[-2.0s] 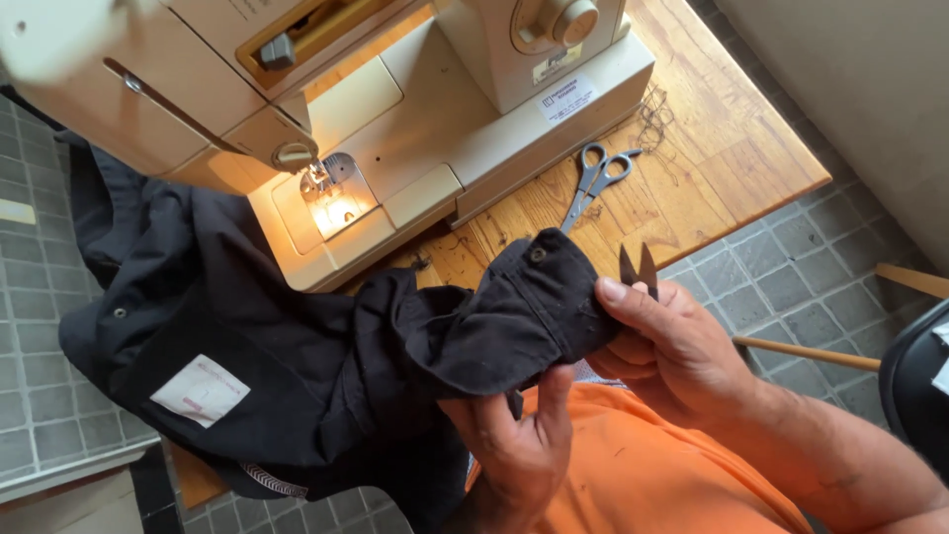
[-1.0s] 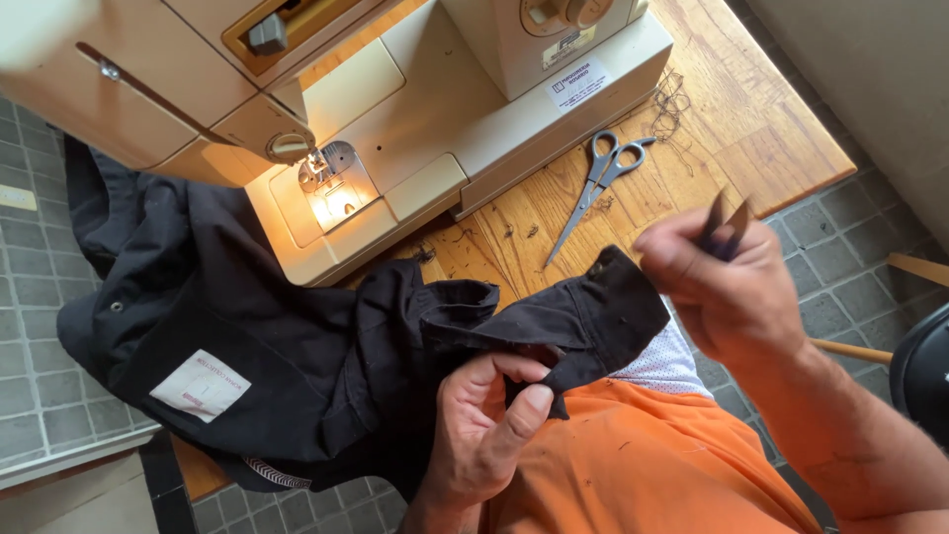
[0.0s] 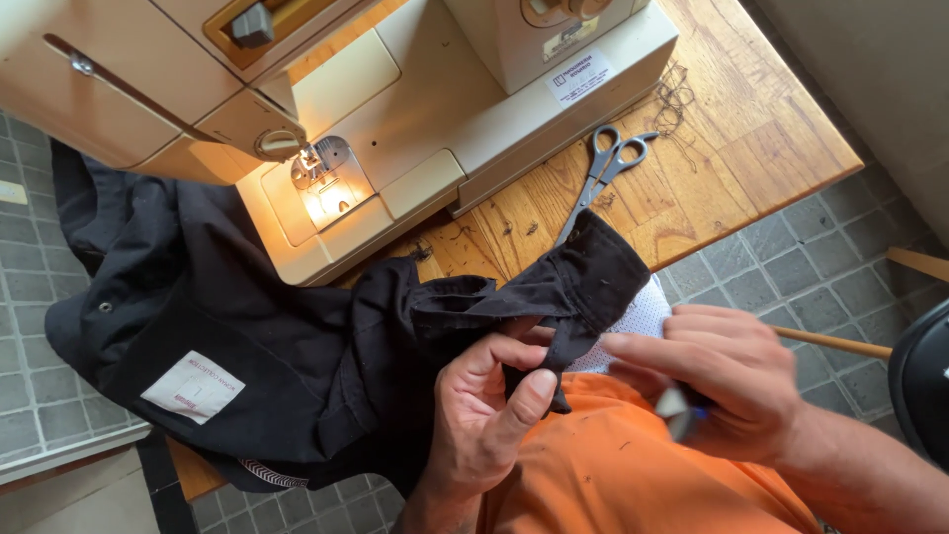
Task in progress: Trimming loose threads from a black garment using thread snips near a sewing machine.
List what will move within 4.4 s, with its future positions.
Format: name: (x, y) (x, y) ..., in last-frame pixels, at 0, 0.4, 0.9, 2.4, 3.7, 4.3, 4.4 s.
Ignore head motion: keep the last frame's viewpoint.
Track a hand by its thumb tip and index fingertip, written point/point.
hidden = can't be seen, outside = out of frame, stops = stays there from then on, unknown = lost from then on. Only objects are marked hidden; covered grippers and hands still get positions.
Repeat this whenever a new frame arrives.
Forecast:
blue-handled thread snips: (684, 409) (609, 373) (606, 361) (608, 360) (671, 325) (677, 241) (676, 244)
left hand: (545, 378)/(545, 367) (545, 377)/(543, 365) (554, 375)/(551, 362) (552, 375)/(550, 361) (543, 365)/(539, 353) (546, 355)/(548, 343) (554, 365)/(557, 349)
right hand: (617, 388)/(617, 341) (605, 394)/(606, 353) (600, 383)/(604, 346) (603, 376)/(601, 342) (637, 341)/(648, 285) (638, 241)/(636, 243) (638, 243)/(636, 244)

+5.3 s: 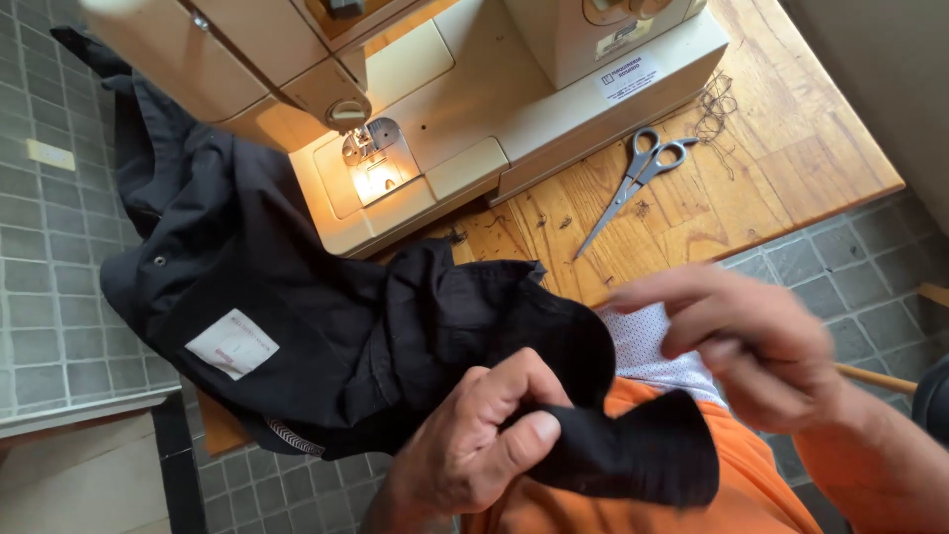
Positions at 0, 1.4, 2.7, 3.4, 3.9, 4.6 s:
black jacket: (329, 314) (241, 321) (249, 268) (249, 265) (210, 248) (208, 213)
blue-handled thread snips: hidden (560, 364) (519, 263) (514, 258) (490, 269) (457, 255)
left hand: (548, 419)/(555, 420) (226, 508)/(271, 456) (327, 210)/(357, 156) (298, 189)/(292, 159) (231, 178)/(233, 194) (288, 97)/(273, 98)
right hand: (703, 345)/(660, 358) (528, 405)/(535, 404) (488, 281)/(494, 279) (482, 278)/(485, 272) (465, 290)/(460, 279) (387, 295)/(390, 203)

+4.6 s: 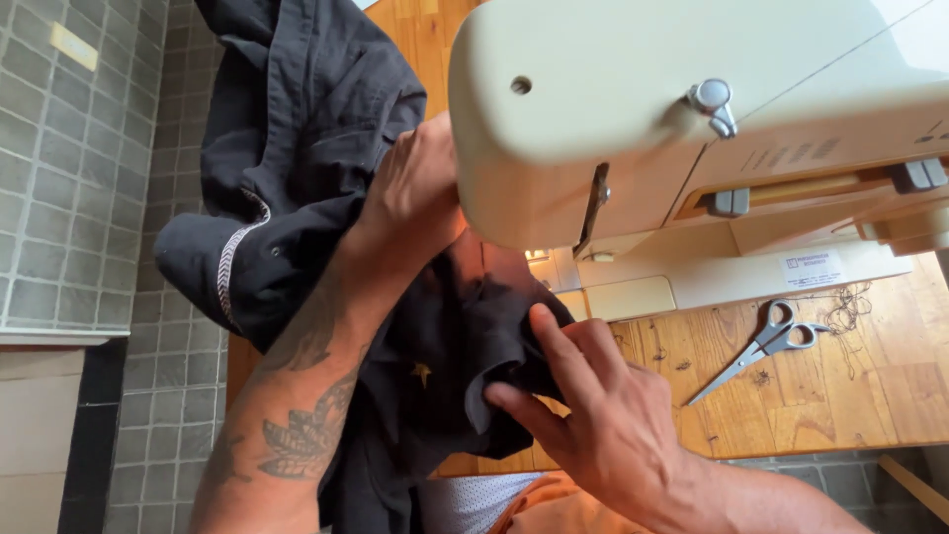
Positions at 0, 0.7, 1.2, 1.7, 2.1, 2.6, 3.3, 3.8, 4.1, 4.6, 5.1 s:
black jacket: (348, 260) (351, 251) (345, 255) (349, 257) (341, 258) (342, 252) (342, 248) (336, 254) (330, 250) stops
blue-handled thread snips: (604, 391) (579, 369) (565, 372) (552, 376) (542, 379) (538, 381) (554, 373) hidden hidden hidden hidden
left hand: (465, 162)/(453, 161) (447, 165)/(438, 172) (452, 170)/(448, 155) (492, 315)/(503, 304) (487, 296)/(502, 285) (514, 280)/(477, 309) (532, 279)/(502, 258) (529, 273)/(471, 159) (530, 271)/(456, 147) (526, 273)/(455, 150) (528, 275)/(465, 162)
right hand: (504, 397)/(544, 310) (544, 363)/(544, 344) (534, 375)/(515, 316) (572, 383)/(525, 315) (586, 379)/(535, 317) (565, 368)/(535, 325) (581, 353)/(547, 319) (695, 246)/(696, 259) (657, 251)/(659, 253) (627, 220)/(631, 227) (630, 234)/(633, 258)

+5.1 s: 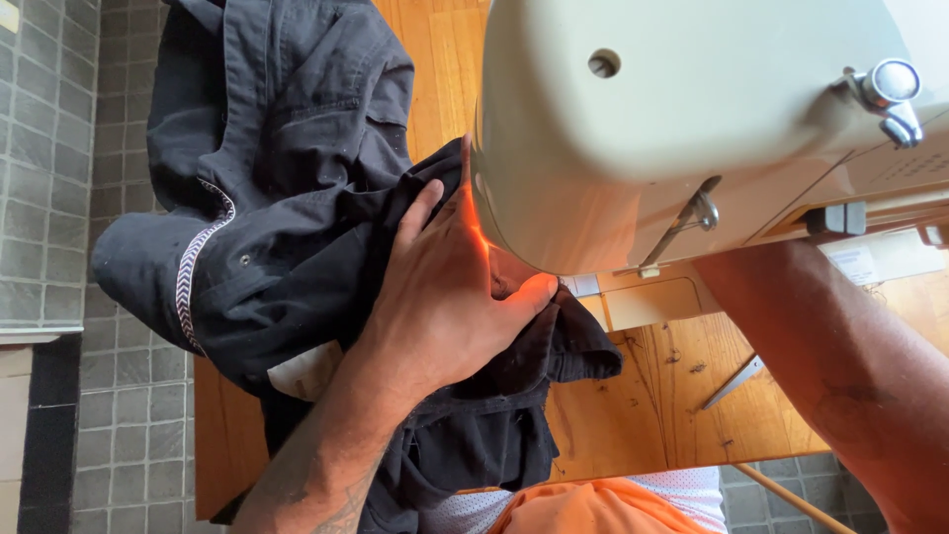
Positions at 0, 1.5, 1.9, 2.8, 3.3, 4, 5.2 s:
black jacket: (320, 264) (327, 269) (327, 267) (337, 248) (336, 245) (331, 249) (355, 275)
blue-handled thread snips: hidden (576, 408) (573, 403) (567, 374) (558, 363) (551, 355) (561, 358)
left hand: (551, 285)/(478, 155) (523, 282)/(498, 296) (512, 281)/(509, 250) (525, 262)/(533, 238) (523, 257)/(534, 222) (522, 252)/(517, 220) outside
right hand: (663, 237)/(668, 264) (603, 389)/(582, 326) (604, 377)/(580, 319) (590, 340)/(591, 326) (585, 329)/(587, 330) (586, 336)/(575, 319) (603, 357)/(571, 300)

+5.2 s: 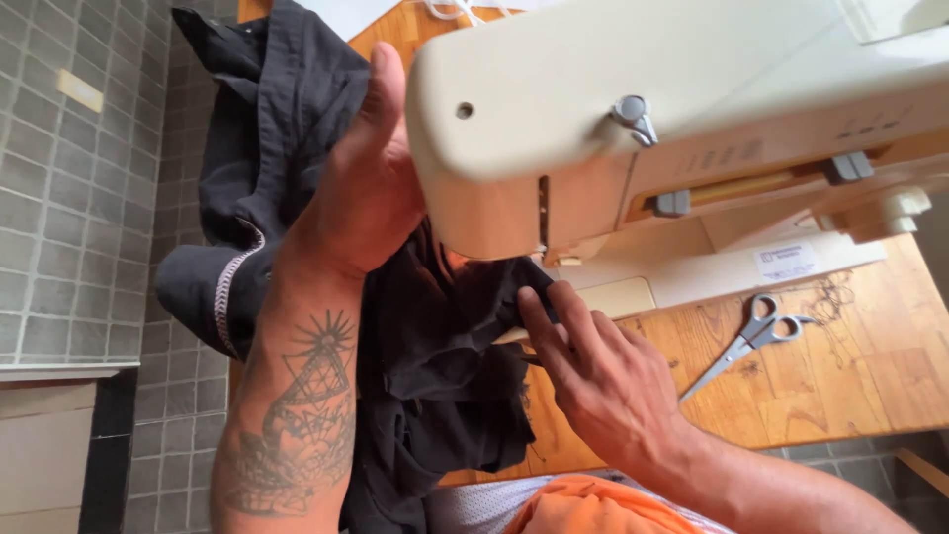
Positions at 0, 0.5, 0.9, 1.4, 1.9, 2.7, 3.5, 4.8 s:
left hand: (381, 49)/(523, 45) (408, 73)/(439, 52) (366, 93)/(463, 90) (392, 87)/(481, 73) (385, 82)/(499, 64) (449, 199)/(438, 232) (471, 288)/(444, 207) (474, 288)/(466, 266)
right hand: (568, 348)/(532, 296) (570, 353)/(529, 296) (556, 344)/(528, 296) (564, 352)/(530, 295) (570, 353)/(530, 295) (561, 342)/(521, 301) (767, 356)/(751, 288) unknown

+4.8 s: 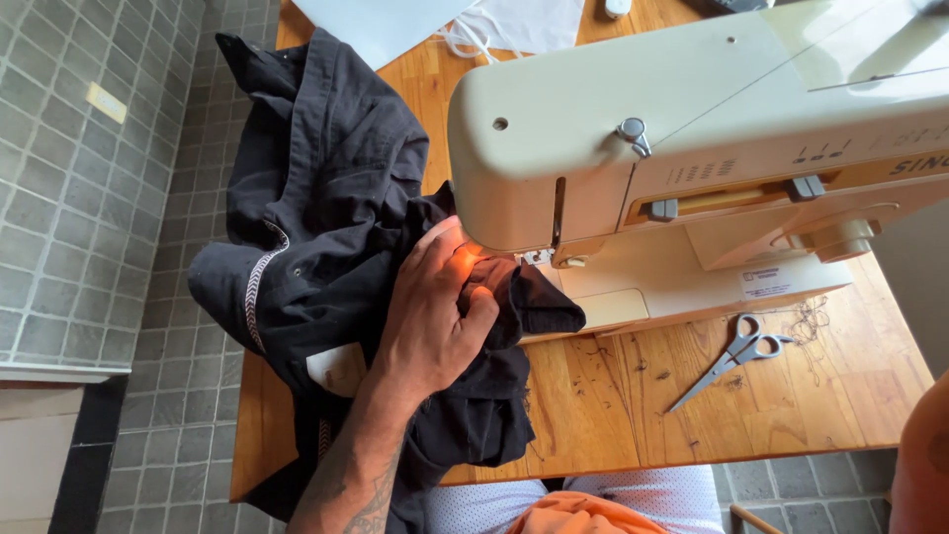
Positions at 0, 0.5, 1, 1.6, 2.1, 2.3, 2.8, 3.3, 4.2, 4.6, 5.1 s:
black jacket: (356, 279) (352, 279) (345, 284) (343, 273) (338, 273) (336, 273) (337, 289) (343, 312) (388, 383) (397, 386) (394, 369)
blue-handled thread snips: hidden hidden hidden (521, 303) (487, 290) (487, 291) (554, 376) (550, 456) hidden hidden hidden
left hand: (479, 290)/(473, 270) (470, 292)/(473, 267) (432, 341)/(467, 312) (417, 365)/(445, 334) (416, 363)/(444, 333) (416, 364)/(444, 334) (399, 450)/(458, 382) (455, 412)/(460, 335) (552, 451)/(553, 442) (565, 462)/(567, 449) (554, 454)/(548, 435)

